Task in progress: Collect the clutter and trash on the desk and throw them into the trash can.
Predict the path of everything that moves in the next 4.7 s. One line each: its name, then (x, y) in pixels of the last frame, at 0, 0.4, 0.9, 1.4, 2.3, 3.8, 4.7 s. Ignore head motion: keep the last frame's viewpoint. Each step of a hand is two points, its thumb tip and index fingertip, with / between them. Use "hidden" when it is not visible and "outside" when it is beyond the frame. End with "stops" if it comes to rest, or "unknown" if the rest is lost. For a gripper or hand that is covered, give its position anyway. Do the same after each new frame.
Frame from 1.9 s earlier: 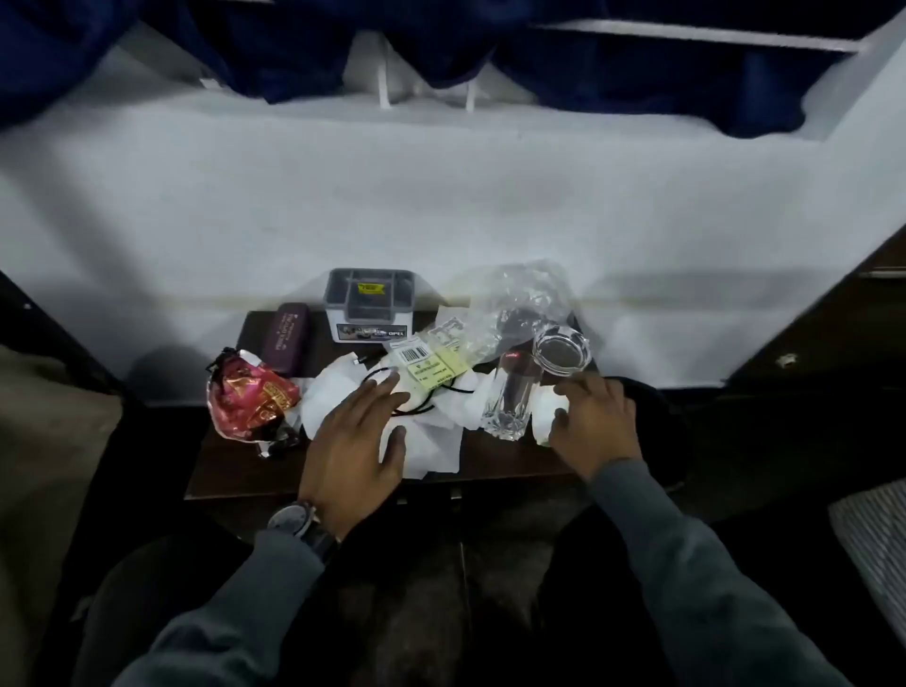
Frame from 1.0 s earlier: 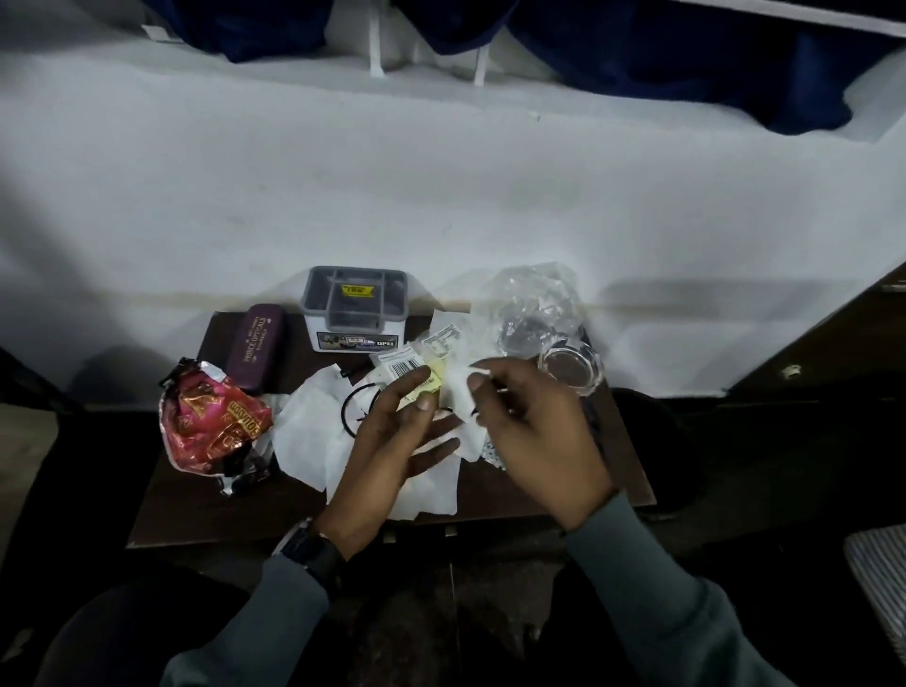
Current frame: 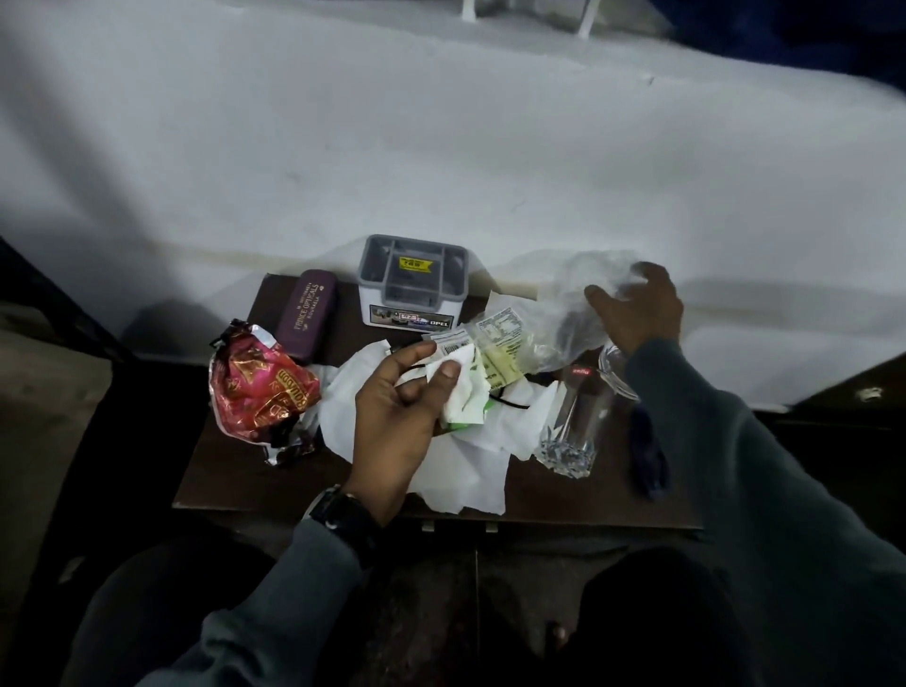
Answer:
small white and green wrapper: (462, 387) (478, 367) (484, 378) (511, 433) hidden hidden hidden
clear plastic bag: (578, 300) (601, 265) (482, 290) (497, 312) (490, 300) (422, 310) (402, 300)
red foil snack wrapper: (263, 390) (263, 390) (263, 390) (263, 390) (294, 378) (364, 306) (336, 308)
clear packet with yellow label: (493, 348) (493, 348) (493, 348) (493, 348) (493, 348) (488, 356) (512, 296)
left hand: (451, 370)/(437, 347) (441, 354)/(436, 326) (466, 366)/(404, 310) (433, 346)/(347, 286) (287, 370)/(211, 337) (386, 356)/(325, 286) (380, 348)/(330, 288)
right hand: (592, 286)/(629, 268) (612, 287)/(637, 231) (459, 382)/(509, 289) (507, 368)/(530, 305) (522, 397)/(486, 327) (518, 343)/(524, 307) (537, 330)/(532, 279)

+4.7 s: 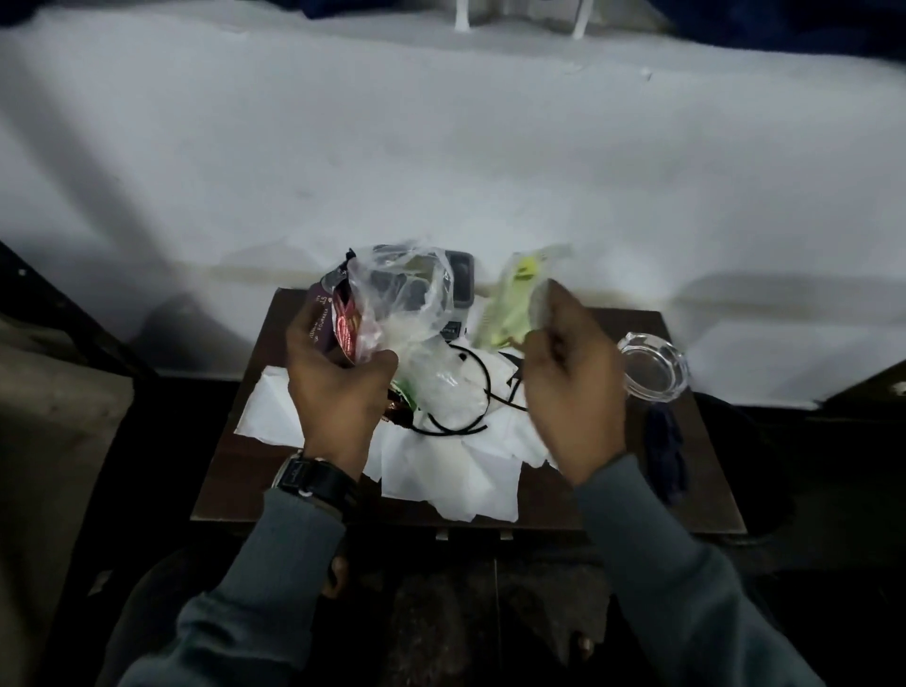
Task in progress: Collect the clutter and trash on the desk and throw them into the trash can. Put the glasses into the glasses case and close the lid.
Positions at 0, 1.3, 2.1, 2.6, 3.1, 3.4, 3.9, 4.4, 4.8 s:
clear plastic bag: (406, 309) (538, 250) (899, 349) (725, 416) hidden hidden hidden hidden hidden
red foil snack wrapper: (341, 319) (494, 319) (829, 384) (696, 434) hidden hidden hidden hidden hidden
clear packet with yellow label: (512, 300) (603, 280) outside (764, 436) (725, 452) (745, 459) stops
left hand: (385, 357)/(335, 300) (476, 310)/(448, 266) (809, 461)/(796, 395) (758, 493)/(774, 445) (742, 490)/(769, 446) (786, 490)/(814, 434) (692, 426)/(715, 356) (450, 397)/(446, 342) (388, 344)/(382, 317)
right hand: (540, 333)/(534, 282) (563, 378)/(562, 321) (870, 458)/(899, 413) (735, 469)/(731, 450) (686, 478)/(690, 446) (712, 486)/(712, 458) (774, 442)/(773, 420) (679, 399)/(662, 384) (677, 404)/(672, 388)

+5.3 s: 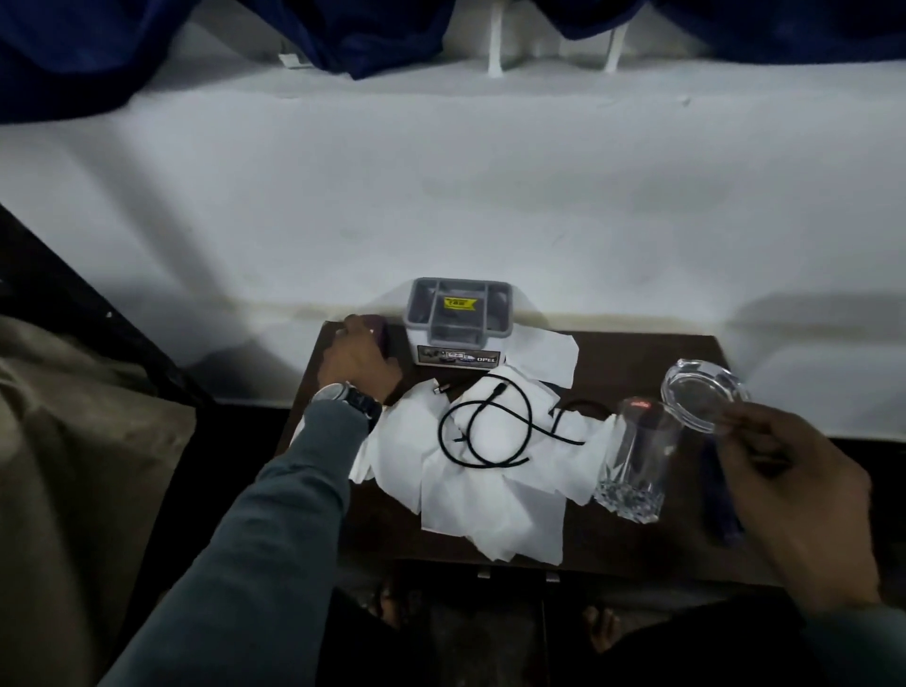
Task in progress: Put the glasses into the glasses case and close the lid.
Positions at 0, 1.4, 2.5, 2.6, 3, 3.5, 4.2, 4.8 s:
purple glasses case: (369, 333) (541, 399) (617, 397) (611, 392) (608, 394) (604, 391) (609, 390) (606, 397)
blue glasses: (721, 496) (721, 496) (726, 477) (737, 469) (675, 389) (639, 382) (632, 394) hidden
left hand: (387, 360)/(367, 342) (521, 366)/(538, 374) (608, 364)/(630, 378) (590, 356)/(620, 373) (583, 371)/(608, 373) (586, 372)/(599, 373) (586, 370)/(613, 372) (649, 422)/(570, 354)
right hand: (723, 435)/(722, 415) (608, 389)/(608, 356) (733, 482)/(744, 484) (746, 472)/(754, 475) (685, 389)/(705, 386) (626, 400)/(638, 400) (704, 372)/(683, 374) (665, 382)/(637, 395)

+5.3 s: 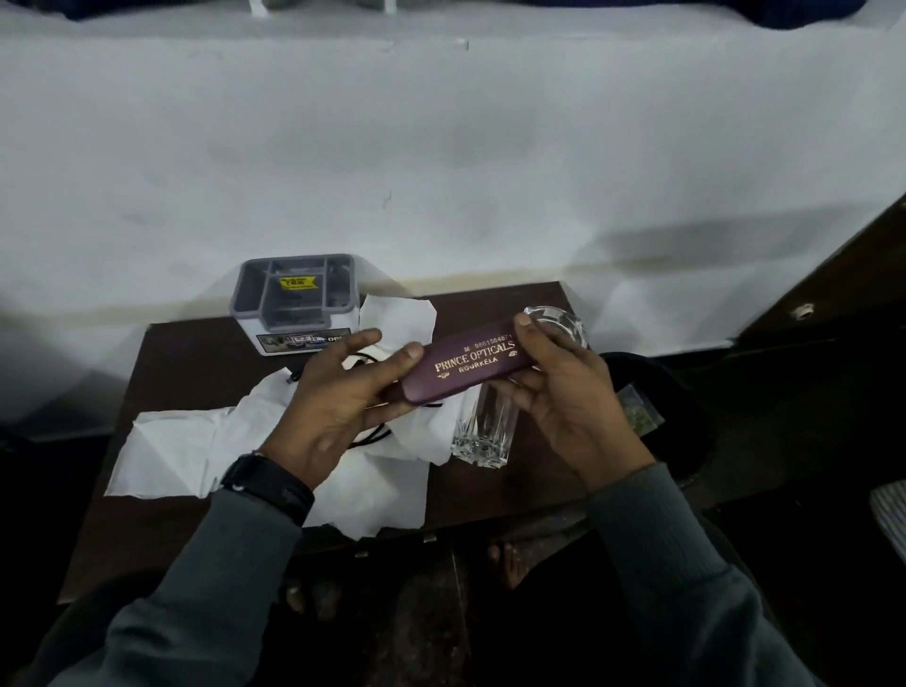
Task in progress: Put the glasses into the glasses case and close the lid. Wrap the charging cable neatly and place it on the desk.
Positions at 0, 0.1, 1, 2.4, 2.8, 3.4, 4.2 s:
purple glasses case: (469, 360) (453, 358) (401, 354) (195, 328) (192, 329) (160, 340) (118, 344)
black charging cable: (368, 432) (368, 432) (368, 432) (368, 432) (368, 432) (368, 432) (352, 405)
left hand: (419, 351)/(388, 332) (397, 339)/(374, 336) (402, 413)/(367, 309) (194, 370)/(187, 281) (195, 370)/(188, 293) (210, 355)/(199, 309) (293, 417)/(286, 381)
right hand: (515, 323)/(512, 326) (504, 330)/(500, 336) (467, 329)/(463, 331) (405, 338)/(403, 328) (403, 339)/(401, 329) (386, 348)/(384, 339) (360, 395)/(359, 382)

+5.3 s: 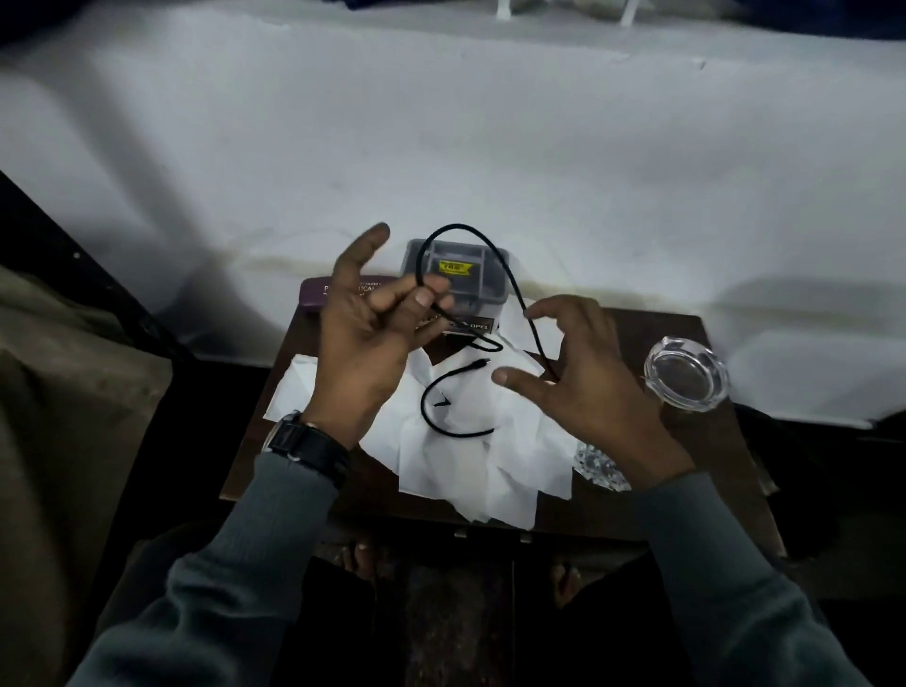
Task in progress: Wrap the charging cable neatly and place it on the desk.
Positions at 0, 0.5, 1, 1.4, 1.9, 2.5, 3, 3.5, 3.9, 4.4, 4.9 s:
black charging cable: (467, 297) (453, 271) (472, 249) (427, 272) (527, 234) (487, 233) (465, 248) (464, 312) (456, 277) (416, 299) (422, 263)
left hand: (428, 292)/(389, 235) (356, 251)/(295, 205) (388, 261)/(344, 212) (357, 231)/(327, 200) (493, 318)/(500, 268) (388, 229)/(426, 278) (340, 132)/(342, 216) (362, 224)/(406, 219) (371, 221)/(389, 308) (339, 214)/(364, 190) (353, 220)/(353, 283)
right hand: (499, 374)/(529, 316) (576, 290)/(576, 319) (581, 241)/(572, 227) (456, 335)/(440, 317) (542, 203)/(527, 192) (536, 188)/(522, 127) (460, 222)/(430, 201) (420, 302)/(401, 275) (464, 270)/(465, 257) (415, 320)/(428, 349) (472, 249)/(459, 245)

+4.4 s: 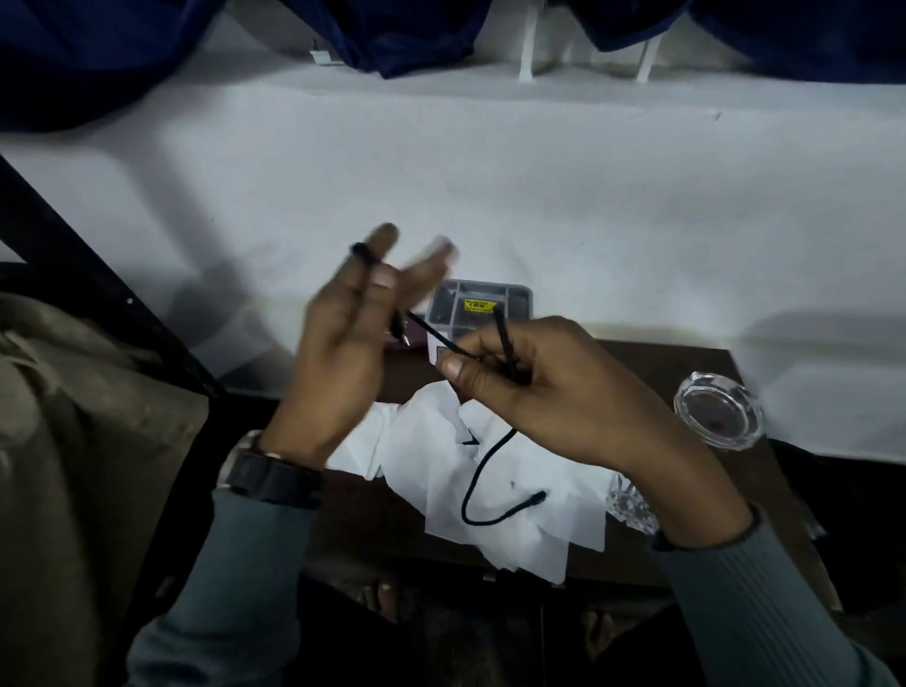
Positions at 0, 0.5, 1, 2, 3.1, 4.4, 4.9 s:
black charging cable: (450, 344) (458, 313) (397, 288) (429, 342) (442, 339) (458, 392) (498, 368)
left hand: (378, 267)/(399, 242) (394, 275)/(397, 336) (286, 263)/(333, 224) (385, 280)/(450, 333) (405, 291)/(446, 341) (390, 286)/(469, 376) (480, 332)/(479, 309)
right hand: (450, 365)/(462, 393) (504, 297)/(493, 295) (513, 357)/(534, 396) (511, 297)/(500, 316) (507, 312)/(497, 335) (473, 385)/(471, 339) (515, 348)/(492, 350)

